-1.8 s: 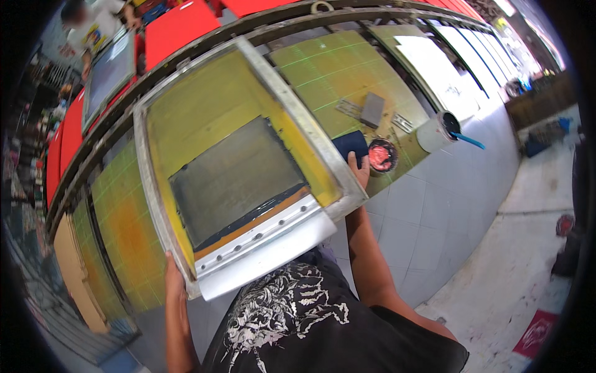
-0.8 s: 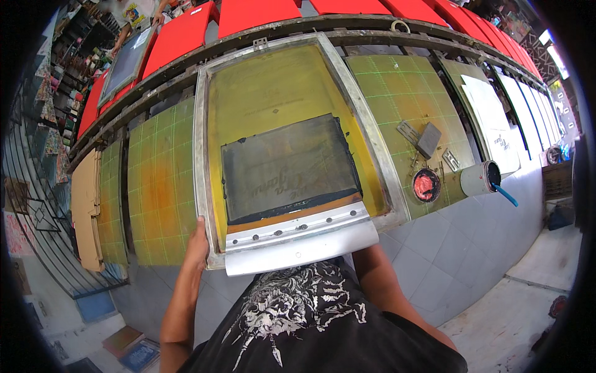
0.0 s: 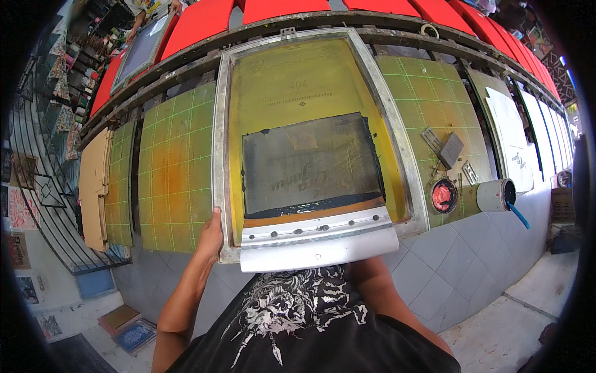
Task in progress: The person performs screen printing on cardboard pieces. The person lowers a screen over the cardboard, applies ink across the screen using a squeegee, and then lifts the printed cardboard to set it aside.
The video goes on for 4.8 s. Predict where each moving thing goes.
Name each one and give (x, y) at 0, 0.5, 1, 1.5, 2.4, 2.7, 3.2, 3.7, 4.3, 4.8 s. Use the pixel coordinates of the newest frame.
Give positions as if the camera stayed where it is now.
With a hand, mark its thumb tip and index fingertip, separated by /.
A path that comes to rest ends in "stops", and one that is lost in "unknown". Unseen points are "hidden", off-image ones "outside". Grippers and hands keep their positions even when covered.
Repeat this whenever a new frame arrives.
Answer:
aluminium screen printing frame with yellow mesh: (307, 131) (305, 134) (305, 131) (301, 130) (297, 124) stops
dark blue cloth: hidden (436, 171) (443, 134) stops
flat brown cardboard box blank: (94, 189) (94, 189) (94, 189) (94, 189) (94, 189) (94, 189) (87, 195) (82, 193) (72, 200) (72, 200)
left hand: (217, 207)/(229, 215) (214, 209)/(229, 217) (213, 204)/(225, 210) (221, 207)/(230, 217) (187, 279)/(181, 271) (122, 275)/(119, 275) (99, 248)/(93, 245) (99, 249)/(94, 242) (109, 233)/(105, 224) (144, 227)/(144, 217)
right hand: (362, 212)/(354, 208) (448, 178)/(441, 166) (457, 148)/(438, 142) (413, 195)/(403, 199) (363, 231)/(361, 209) (175, 276)/(177, 271) (133, 235)/(136, 233) (136, 240)/(141, 236) (251, 303)/(261, 298) (244, 271)/(250, 264)

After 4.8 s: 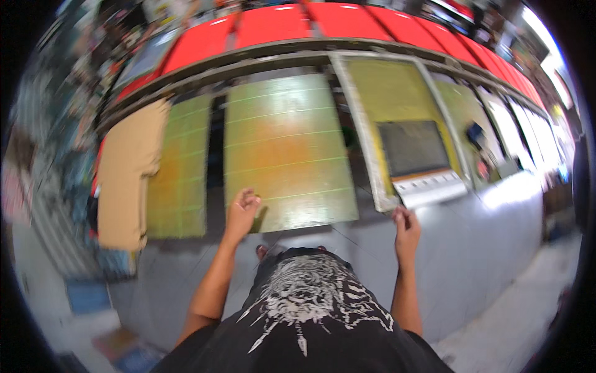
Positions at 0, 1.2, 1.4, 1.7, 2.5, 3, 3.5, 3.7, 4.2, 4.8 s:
flat brown cardboard box blank: (126, 173) (103, 199) (95, 197) (100, 197) (272, 179) (287, 170) (292, 167) stops
left hand: (256, 201)/(250, 191) (140, 238)/(136, 235) (129, 229)/(127, 229) (131, 238)/(120, 229) (228, 243)/(227, 239) (233, 234)/(229, 236) (231, 234)/(225, 237) (229, 233)/(223, 236) stops
right hand: (401, 214)/(400, 210) (176, 236)/(178, 234) (139, 216)/(143, 220) (146, 210)/(147, 211) (338, 225)/(339, 222) (346, 224)/(353, 220) (346, 224)/(354, 217) stops

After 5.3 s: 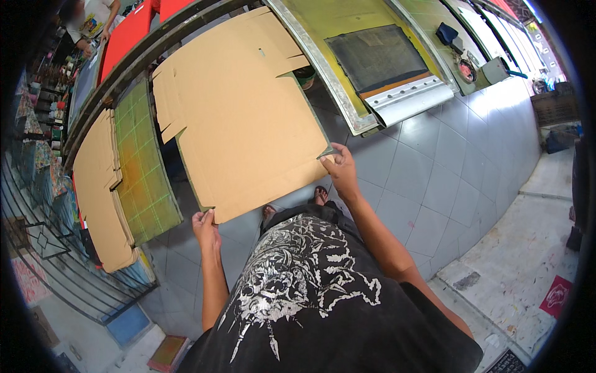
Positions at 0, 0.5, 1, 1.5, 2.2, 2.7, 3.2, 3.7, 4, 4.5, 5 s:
flat brown cardboard box blank: (237, 114) (237, 115) (237, 115) (237, 114) (237, 114) (240, 117) (241, 117) (289, 43) stops
left hand: (210, 210)/(201, 211) (208, 210)/(200, 211) (209, 209)/(201, 211) (209, 210)/(201, 211) (210, 210)/(202, 212) (210, 210)/(205, 210) (214, 210)/(208, 210) (215, 204)/(210, 197) (331, 122)/(319, 118) (322, 100)/(324, 109) (287, 121)/(292, 121)
right hand: (323, 158)/(329, 145) (320, 160)/(328, 145) (321, 159)/(328, 145) (321, 158)/(328, 145) (322, 157)/(328, 145) (324, 157)/(331, 144) (330, 153)/(336, 142) (408, 163)/(408, 158) (469, 92)/(467, 93) (445, 72)/(440, 81) (467, 89)/(456, 91)

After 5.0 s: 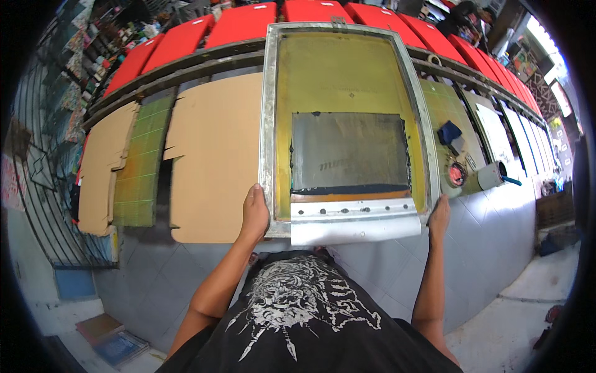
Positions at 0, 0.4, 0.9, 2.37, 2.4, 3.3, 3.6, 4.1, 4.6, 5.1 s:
aluminium screen printing frame with yellow mesh: (346, 126) (232, 157) (220, 153) (230, 152) (230, 152) (220, 154) stops
aluminium-handled squeegee: (354, 217) (354, 217) (354, 217) (354, 217) (354, 217) (213, 222) (213, 203) (215, 197) (207, 189) (211, 210)
left hand: (255, 186)/(263, 186) (161, 220)/(174, 220) (156, 205)/(167, 208) (168, 201)/(172, 204) (167, 201)/(171, 203) (170, 224)/(170, 218) (172, 223)/(171, 216) (170, 225)/(164, 216) (177, 198)/(175, 186) (177, 218)/(175, 206)
right hand: (444, 195)/(435, 195) (341, 224)/(337, 226) (309, 209)/(306, 216) (311, 202)/(313, 206) (309, 202)/(313, 204) (255, 231)/(247, 214) (247, 207)/(245, 193) (248, 198)/(246, 179) (250, 193)/(249, 172) (253, 215)/(254, 196)

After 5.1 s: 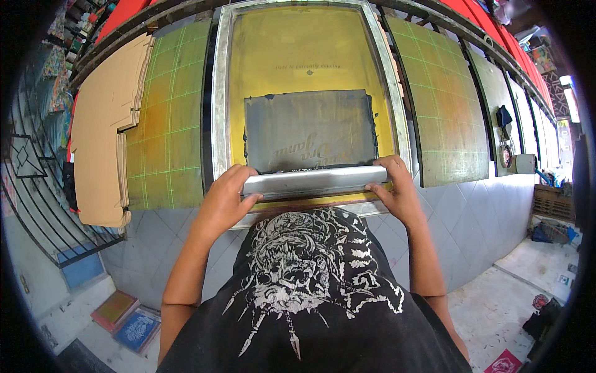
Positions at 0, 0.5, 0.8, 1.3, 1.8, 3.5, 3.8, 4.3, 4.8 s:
aluminium-handled squeegee: (315, 181) (313, 176) (312, 170) (309, 155) (307, 79) (319, 186) (318, 195) (317, 192) (320, 202)
left hand: (257, 196)/(253, 178) (258, 190)/(251, 172) (259, 184)/(251, 166) (256, 166)/(248, 147) (256, 92)/(249, 76) (255, 204)/(263, 189) (255, 210)/(265, 196) (255, 212)/(263, 198) (262, 224)/(268, 207)
right hand: (372, 186)/(378, 163) (370, 182)/(377, 158) (370, 178)/(377, 155) (366, 158)/(374, 131) (361, 86)/(366, 64) (378, 185)/(374, 175) (376, 192)/(372, 183) (375, 197)/(373, 185) (375, 212)/(371, 200)

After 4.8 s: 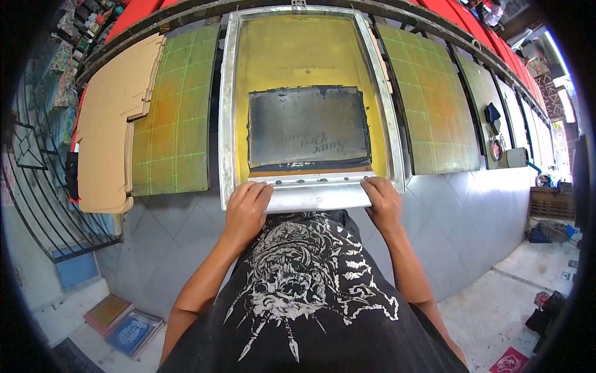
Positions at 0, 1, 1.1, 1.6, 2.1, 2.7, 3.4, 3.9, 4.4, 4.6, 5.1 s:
aluminium screen printing frame with yellow mesh: (307, 98) (307, 100) (308, 99) (364, 87) (452, 106) (442, 98) (438, 98) (438, 98) (436, 92) stops
aluminium-handled squeegee: (317, 192) (453, 165) stops
left hand: (262, 206)/(269, 189) (225, 174)/(225, 177) (222, 174)/(222, 178) (268, 175)/(267, 176) (401, 154)/(391, 160) (400, 145)/(394, 153) (396, 145)/(392, 153) (392, 147)/(384, 152) (341, 217)/(347, 219) (284, 261)/(283, 264) (275, 253)/(273, 254)
right hand: (369, 197)/(365, 183) (401, 159)/(395, 167) (405, 158)/(398, 166) (453, 182)/(452, 176) (492, 194)/(489, 194) (485, 162)/(480, 160) (479, 155)/(474, 156) (479, 153)/(473, 154) (485, 191)/(482, 188) (453, 222)/(449, 224) (387, 267)/(387, 263)

